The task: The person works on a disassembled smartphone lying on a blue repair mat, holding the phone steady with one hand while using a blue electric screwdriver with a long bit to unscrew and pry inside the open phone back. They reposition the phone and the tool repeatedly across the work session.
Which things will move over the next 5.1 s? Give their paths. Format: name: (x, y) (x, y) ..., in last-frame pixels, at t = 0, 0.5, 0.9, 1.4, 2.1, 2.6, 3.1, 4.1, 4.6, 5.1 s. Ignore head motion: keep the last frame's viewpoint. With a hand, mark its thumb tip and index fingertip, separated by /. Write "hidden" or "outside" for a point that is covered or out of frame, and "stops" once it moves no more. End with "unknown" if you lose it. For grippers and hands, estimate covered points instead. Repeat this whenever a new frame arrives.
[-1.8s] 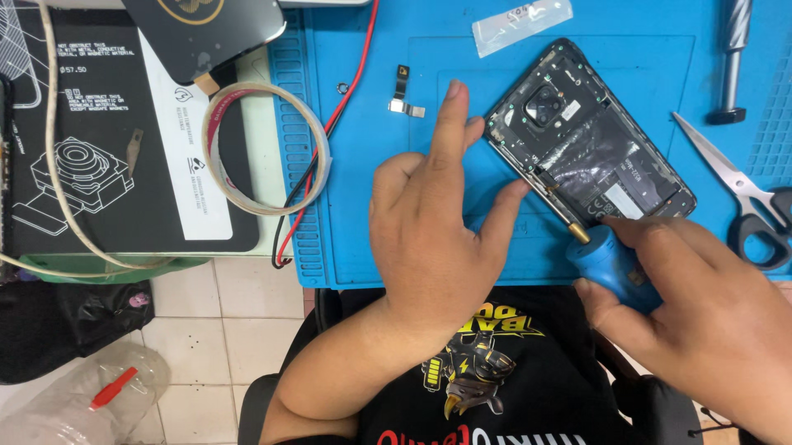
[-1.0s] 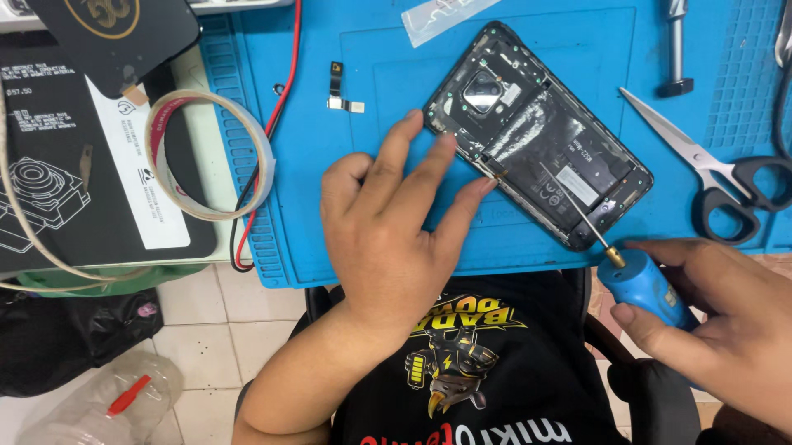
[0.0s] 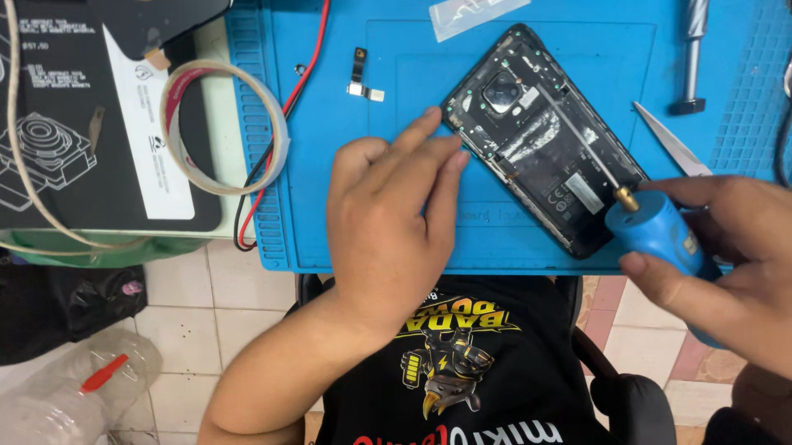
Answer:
blue electric screwdriver with long bit: (645, 225) (630, 215) (622, 219) (620, 218) (622, 210) (602, 217) (604, 215) (646, 204) (662, 204) (655, 210)
black smartphone with back cover removed: (547, 141) (550, 137) (551, 137) (562, 135) (557, 141) (532, 145) (531, 143) (537, 140) stops
left hand: (459, 157)/(455, 131) (444, 136)/(414, 65) (439, 132)/(426, 47) (419, 144)/(466, 79) (422, 138)/(491, 83) (432, 164)/(481, 40) (425, 188)/(453, 39) (41, 353)/(50, 356) (81, 229)/(58, 207) (47, 279)/(42, 277)
right hand: (629, 260)/(651, 192) (619, 253)/(637, 191) (609, 257)/(627, 190) (609, 259)/(625, 188) (603, 244)/(643, 178) (558, 254)/(621, 150) (558, 249)/(625, 148) (593, 235)/(649, 149) (606, 233)/(658, 152) (603, 240)/(653, 153)

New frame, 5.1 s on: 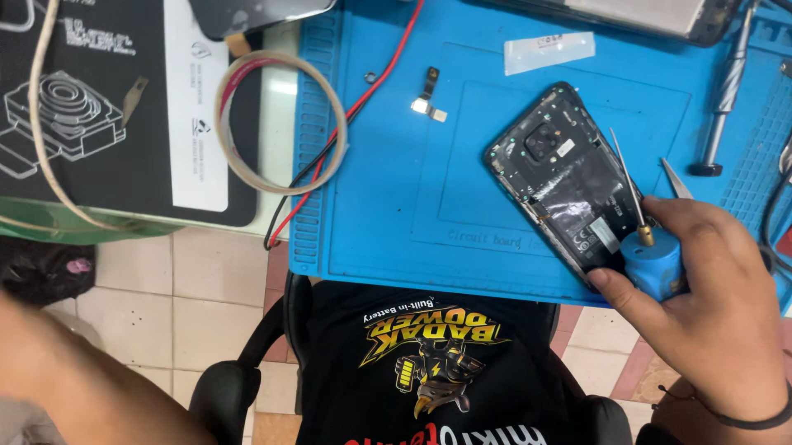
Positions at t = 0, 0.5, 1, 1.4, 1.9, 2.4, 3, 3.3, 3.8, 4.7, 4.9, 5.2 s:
blue electric screwdriver with long bit: (652, 257) (640, 257) (632, 258) (631, 260) (631, 261) (630, 259) (631, 259) (634, 255) (692, 214) (659, 295) (660, 296) (650, 314)
left hand: (9, 253)/(1, 249) (521, 257)/(486, 156) (506, 250)/(496, 184) (499, 254)/(492, 189) (484, 218)/(496, 175) (492, 229)/(498, 214) (521, 331)/(526, 309) (459, 341)/(443, 349) (78, 237)/(56, 236) (241, 347)/(250, 308) (422, 373)/(426, 327) (574, 339)/(607, 275)
right hand: (600, 277)/(658, 207) (583, 275)/(646, 206) (579, 276)/(641, 211) (579, 278)/(642, 209) (579, 278)/(642, 209) (578, 277)/(641, 211) (576, 277)/(640, 207) (591, 277)/(647, 216) (627, 219)/(633, 178) (651, 328)/(669, 250) (646, 326)/(666, 257) (630, 341)/(665, 281)

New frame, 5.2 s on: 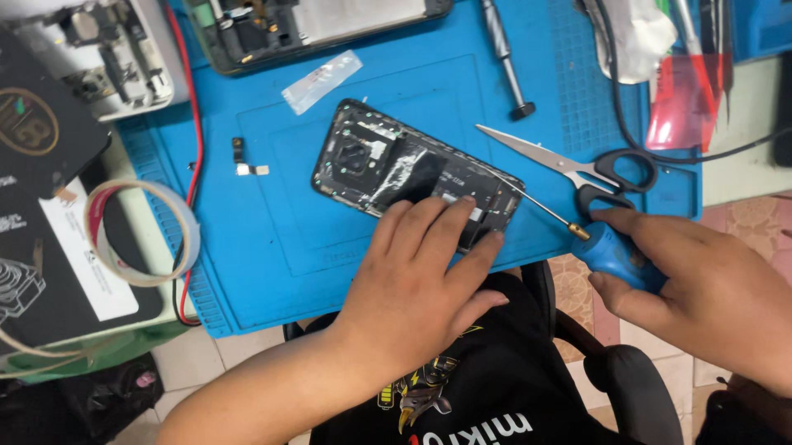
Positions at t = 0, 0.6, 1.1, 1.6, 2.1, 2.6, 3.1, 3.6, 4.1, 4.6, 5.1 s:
blue electric screwdriver with long bit: (601, 248) (572, 302) (563, 315) (504, 329) (495, 323) (489, 295) (480, 305) (494, 303) (503, 305) (534, 308) (551, 305)
black smartphone with back cover removed: (416, 177) (414, 181) (388, 200) (380, 206) (378, 207) (378, 207) (378, 208) (379, 207) stops
left hand: (499, 305)/(497, 234) (493, 291)/(487, 254) (443, 254)/(442, 178) (458, 322)/(480, 261) (463, 322)/(491, 248) (451, 308)/(487, 241) (451, 304)/(489, 245) (447, 302)/(494, 245) (445, 303)/(478, 229) (473, 310)/(484, 202) (437, 316)/(436, 247)
right hand: (591, 283)/(605, 210) (567, 333)/(569, 278) (568, 343)/(558, 291) (502, 358)/(497, 304) (491, 343)/(490, 306) (485, 315)/(487, 284) (474, 324)/(481, 293) (486, 323)/(491, 293) (495, 324)/(501, 294) (528, 329)/(532, 289) (547, 330)/(549, 287)

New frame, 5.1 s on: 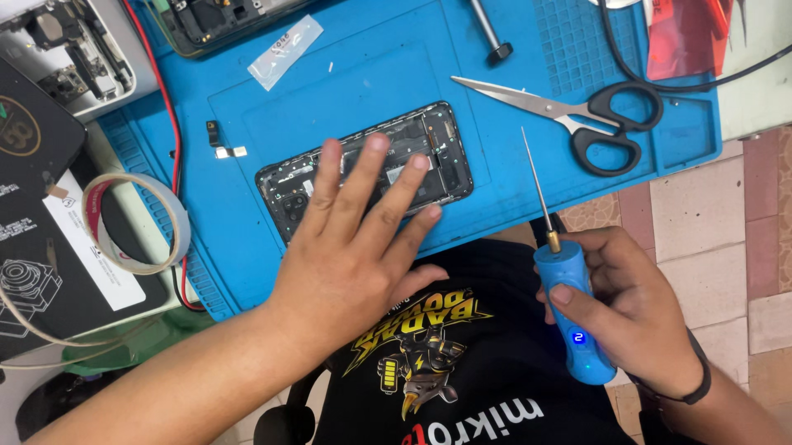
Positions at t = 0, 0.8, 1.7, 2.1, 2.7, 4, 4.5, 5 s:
blue electric screwdriver with long bit: (561, 267) (562, 269) (569, 200) (565, 198) (545, 201) (542, 199) (595, 201) (590, 205)
left hand: (437, 284)/(429, 215) (411, 276)/(402, 218) (400, 236)/(341, 176) (407, 228)/(341, 168) (410, 228)/(354, 174) (408, 235)/(361, 185) (410, 262)/(388, 226) (398, 245)/(409, 217)
right hand: (557, 292)/(558, 248) (561, 303)/(556, 243) (589, 223)/(547, 170) (593, 227)/(545, 167) (578, 236)/(529, 173) (575, 224)/(526, 172) (594, 229)/(574, 168) (592, 239)/(572, 171)

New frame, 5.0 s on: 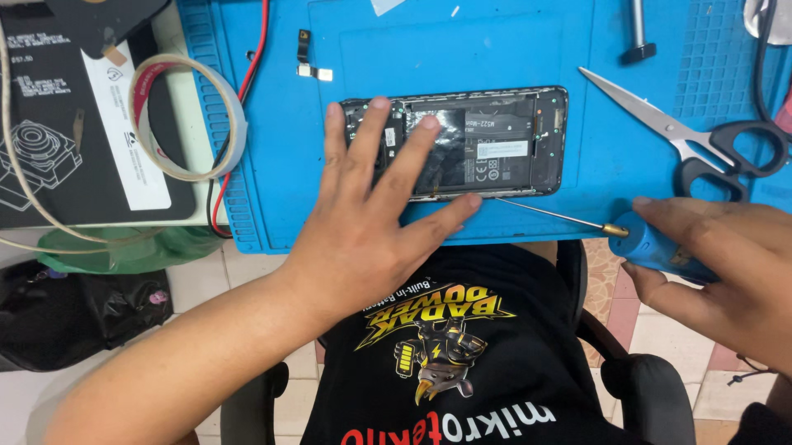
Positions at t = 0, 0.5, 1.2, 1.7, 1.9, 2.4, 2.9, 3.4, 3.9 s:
blue electric screwdriver with long bit: (643, 241) (644, 239) (635, 235) (654, 230) (705, 207) (746, 186) (687, 212) (695, 207) (639, 209)
left hand: (443, 227)/(469, 202) (437, 216)/(463, 197) (417, 223)/(403, 212) (353, 296)/(335, 306) (263, 293)/(268, 295) (103, 223)/(47, 237) (258, 308)/(263, 311) (357, 124)/(362, 79) (373, 82)/(374, 51)
right hand: (632, 274)/(638, 201) (632, 274)/(642, 199) (621, 269)/(635, 195) (642, 264)/(664, 198) (638, 226)/(658, 164) (678, 214)/(704, 147) (660, 244)/(698, 165) (672, 245)/(700, 163) (623, 247)/(644, 167)

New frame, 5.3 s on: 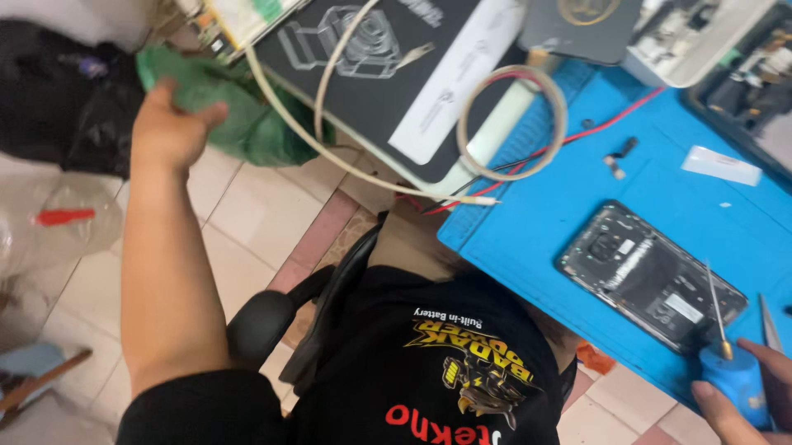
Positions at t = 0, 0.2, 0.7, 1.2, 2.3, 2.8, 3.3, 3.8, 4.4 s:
blue electric screwdriver with long bit: (733, 375) (729, 378) (725, 368) (723, 366) (706, 439) (635, 431) (645, 435) (631, 431) (615, 422)
black smartphone with back cover removed: (651, 278) (651, 278) (651, 278) (651, 278) (628, 281) (613, 278) (616, 278) (618, 277) (622, 276)
off-white charging cable: (316, 146) (316, 146) (219, 143) hidden hidden hidden hidden hidden hidden
left hand: (226, 104)/(192, 77) (308, 192)/(313, 176) (211, 130)/(234, 149) (433, 314)/(432, 246) (658, 360)/(679, 268) (650, 371)/(719, 305) (655, 370)/(722, 312) (655, 367)/(714, 310) (648, 366)/(707, 306)
right hand: (688, 377)/(730, 345) (699, 392)/(747, 363) (693, 379)/(734, 342) (691, 383)/(740, 336) outside/(712, 421) (618, 439)/(638, 410) outside/(651, 414) (613, 443)/(636, 411) (599, 432)/(619, 402)

